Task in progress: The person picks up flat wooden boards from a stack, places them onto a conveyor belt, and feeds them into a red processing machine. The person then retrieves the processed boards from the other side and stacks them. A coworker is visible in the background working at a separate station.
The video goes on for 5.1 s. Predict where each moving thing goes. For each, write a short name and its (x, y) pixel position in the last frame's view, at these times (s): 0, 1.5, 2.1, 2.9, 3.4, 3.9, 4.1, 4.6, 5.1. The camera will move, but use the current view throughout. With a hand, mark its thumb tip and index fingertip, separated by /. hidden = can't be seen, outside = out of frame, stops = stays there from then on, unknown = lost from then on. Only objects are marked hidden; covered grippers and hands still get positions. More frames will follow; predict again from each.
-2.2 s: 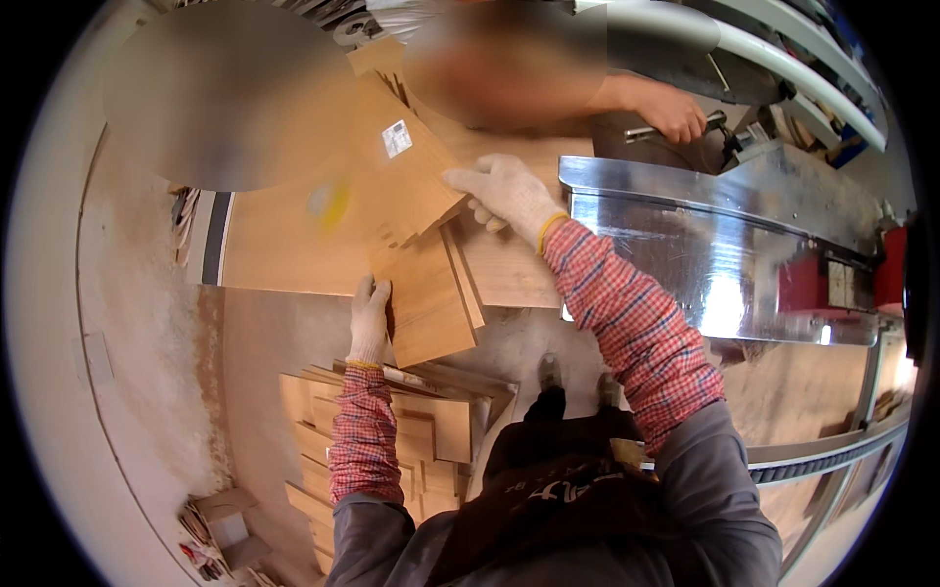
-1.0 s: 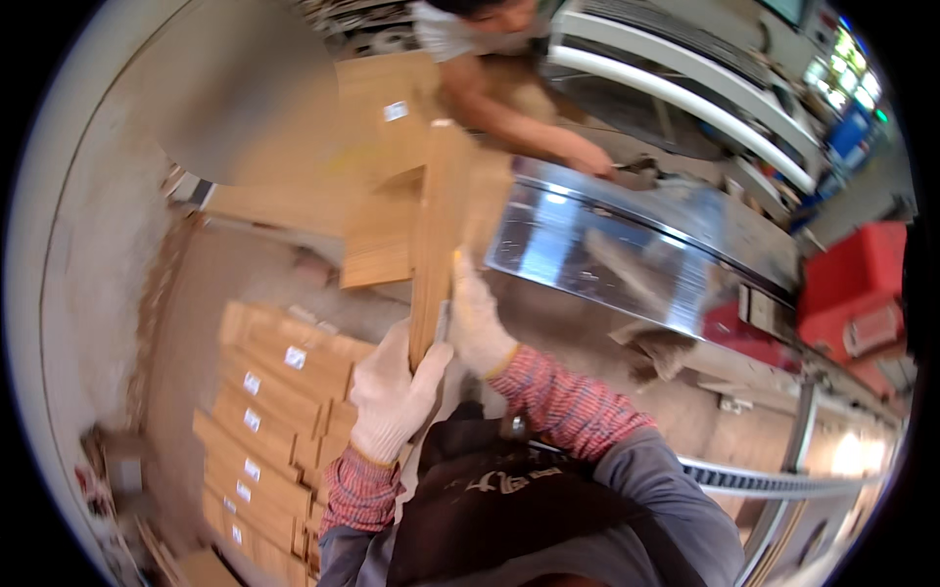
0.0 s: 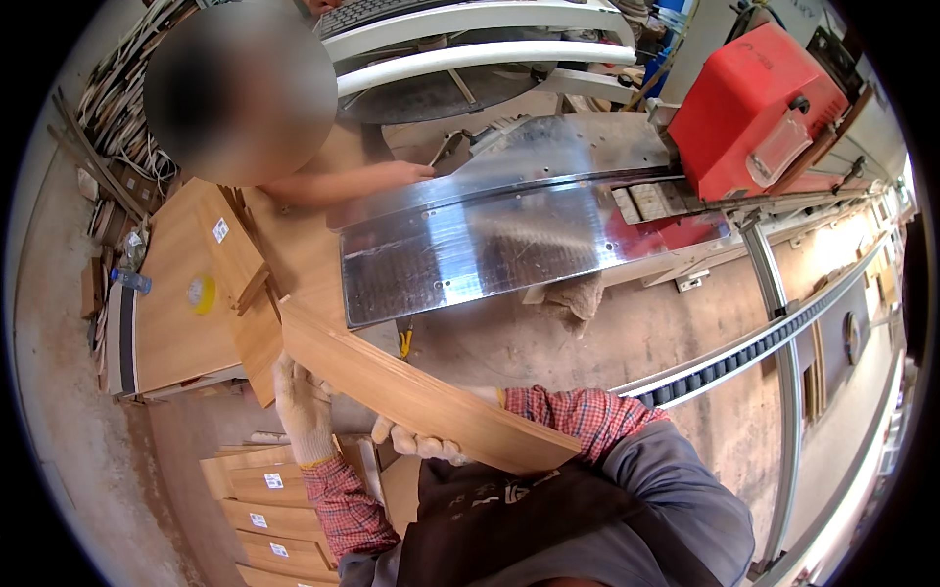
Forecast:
narrow light-brown wooden board: (419, 399) (481, 273) (502, 219) stops
left hand: (278, 365)/(295, 340) (429, 312)/(404, 273) (458, 261)/(429, 232) stops
right hand: (406, 407)/(383, 443) (557, 303)/(533, 310) (543, 307)/(524, 315) (537, 307)/(520, 317) (537, 308)/(519, 317) (538, 308)/(519, 317) (537, 308)/(519, 317) (538, 309)/(519, 318) (527, 313)/(510, 320)

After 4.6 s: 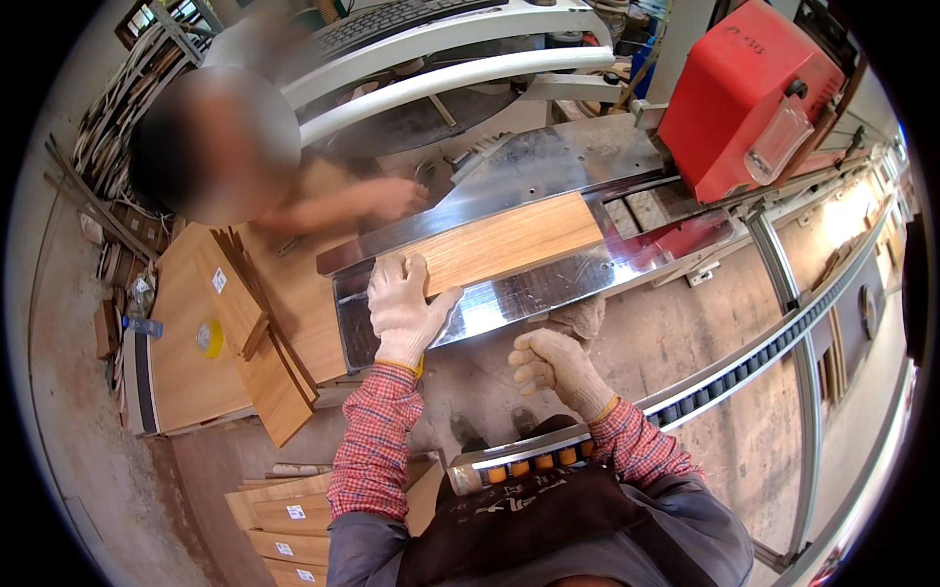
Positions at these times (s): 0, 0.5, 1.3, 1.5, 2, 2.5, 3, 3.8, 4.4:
narrow light-brown wooden board: (491, 245) (494, 245) (491, 241) (492, 243) (488, 245) (490, 247) (488, 252) (496, 246) (458, 270)
left hand: (455, 293)/(419, 262) (452, 291)/(418, 263) (452, 291)/(418, 263) (455, 291)/(422, 262) (464, 288)/(428, 263) (460, 289)/(424, 262) (454, 295)/(419, 267) (485, 314)/(472, 288) (482, 308)/(446, 274)
right hand: (537, 337)/(520, 346) (527, 341)/(511, 348) (517, 349)/(500, 355) (526, 341)/(512, 348) (543, 328)/(529, 337) (519, 365)/(505, 375) (507, 379)/(493, 387) (608, 377)/(615, 375) (617, 403)/(621, 405)

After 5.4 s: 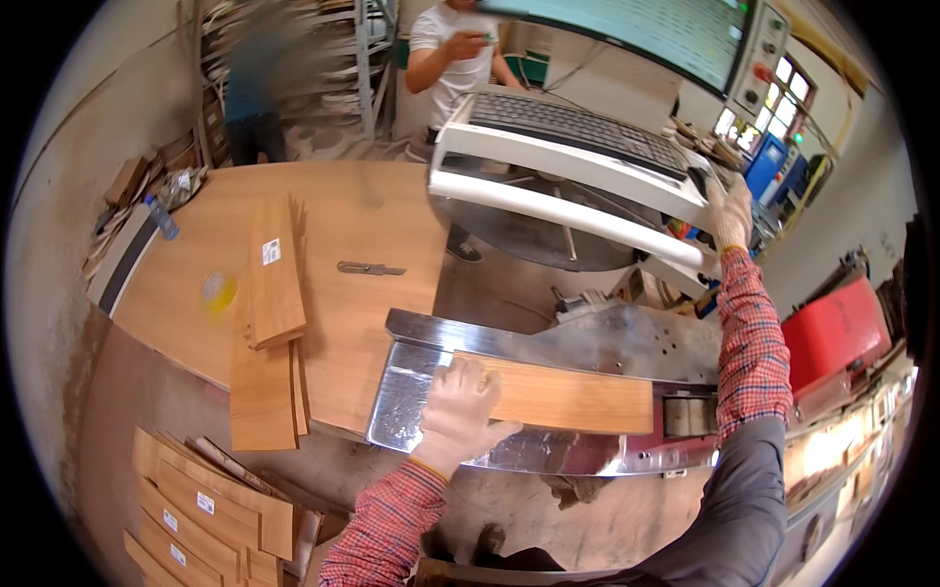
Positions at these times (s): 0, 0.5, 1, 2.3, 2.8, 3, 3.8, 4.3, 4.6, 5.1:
narrow light-brown wooden board: (552, 398) (549, 392) (553, 392) (552, 390) (552, 391) (553, 388) (556, 393) (554, 390) (555, 395) (594, 400)
left hand: (512, 422)/(494, 378) (513, 419)/(495, 375) (502, 418)/(484, 381) (504, 414)/(487, 370) (505, 415)/(487, 369) (504, 414)/(487, 369) (504, 413)/(490, 367) (454, 405)/(428, 384) (454, 409)/(420, 392) (503, 417)/(470, 402)
right hand: (710, 182)/(735, 174) (703, 188)/(723, 173) (697, 180)/(705, 154) (569, 461)/(555, 459) (559, 458)/(544, 457) (559, 457)/(544, 455) (561, 453)/(545, 451) (542, 417)/(523, 423) (547, 419)/(533, 425) (590, 424)/(571, 430)

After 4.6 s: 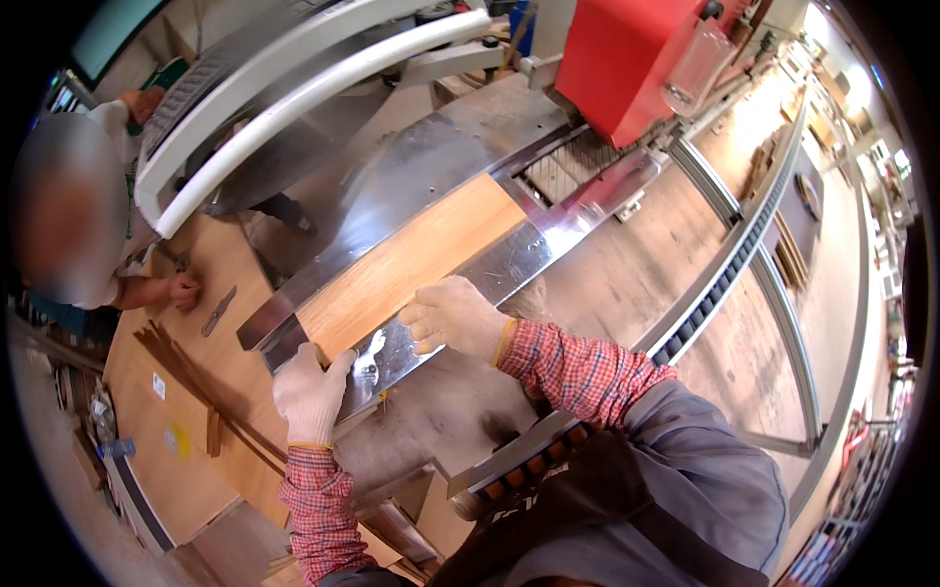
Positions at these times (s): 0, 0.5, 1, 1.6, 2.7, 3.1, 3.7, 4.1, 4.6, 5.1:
narrow light-brown wooden board: (414, 264) (455, 235) (509, 197) (558, 163) hidden hidden hidden hidden hidden hidden
left hand: (350, 354)/(319, 365) (391, 323)/(357, 336) (451, 280)/(417, 294) (556, 208)/(511, 221) (531, 408)/(516, 416) (532, 407)/(517, 411) (529, 407)/(514, 410) (530, 407)/(514, 411) (541, 401)/(530, 406) (335, 423)/(312, 417)
right hand: (422, 293)/(416, 308) (469, 260)/(461, 278) (525, 249)/(534, 248) (603, 165)/(593, 175) (658, 298)/(659, 286) (657, 299)/(660, 286) (654, 299)/(658, 284) (655, 299)/(659, 285) (660, 293)/(657, 281) (670, 273)/(666, 260)

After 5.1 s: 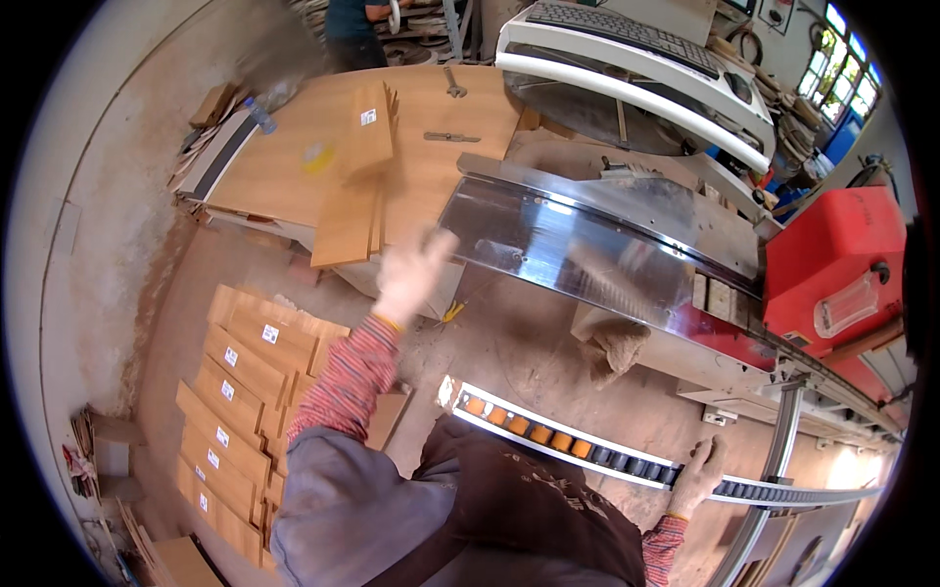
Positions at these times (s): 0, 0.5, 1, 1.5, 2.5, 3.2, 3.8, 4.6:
narrow light-brown wooden board with white label: (369, 123) (362, 131) hidden hidden (432, 179) (606, 362) (586, 370) (626, 323)
left hand: (454, 255)/(443, 238) (364, 153)/(396, 165) (358, 145)/(376, 147) (387, 151)/(402, 154) (368, 280)/(395, 279) (502, 425)/(519, 397) (545, 306)/(561, 269) (576, 290)/(577, 254)
right hand: (709, 443)/(714, 436) (708, 439)/(715, 436) (703, 421)/(710, 418) (706, 424)/(710, 427) (680, 436)/(679, 431) (630, 333)/(583, 310) (598, 344)/(544, 348) (632, 361)/(596, 331)

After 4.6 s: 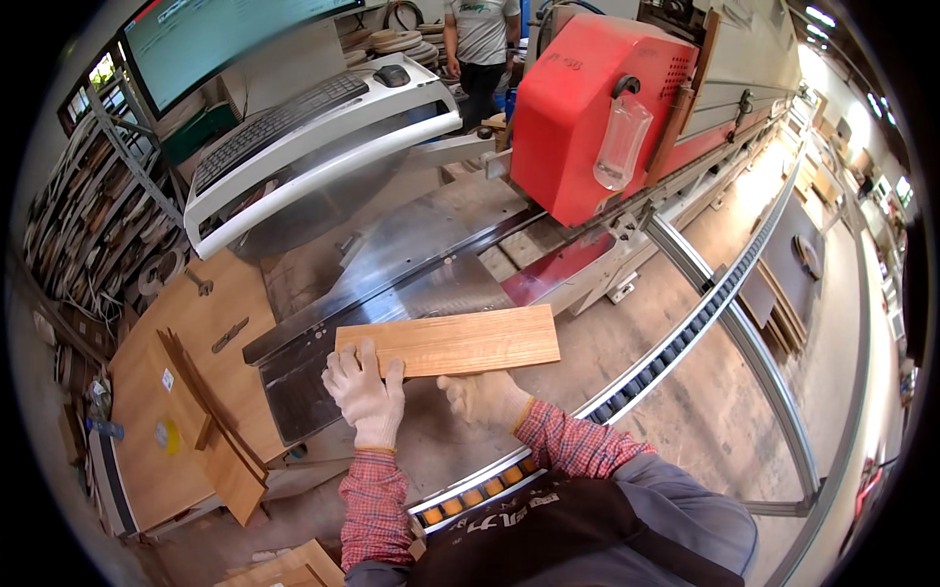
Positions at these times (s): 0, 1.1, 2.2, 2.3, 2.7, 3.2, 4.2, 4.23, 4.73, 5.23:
narrow light-brown wooden board with white label: (448, 343) (382, 357) (401, 343) stops
left hand: (396, 364)/(368, 343) (318, 390)/(299, 379) (342, 377)/(331, 372) stops
right hand: (490, 347)/(443, 364) (430, 366)/(424, 382) (464, 349)/(452, 365) stops

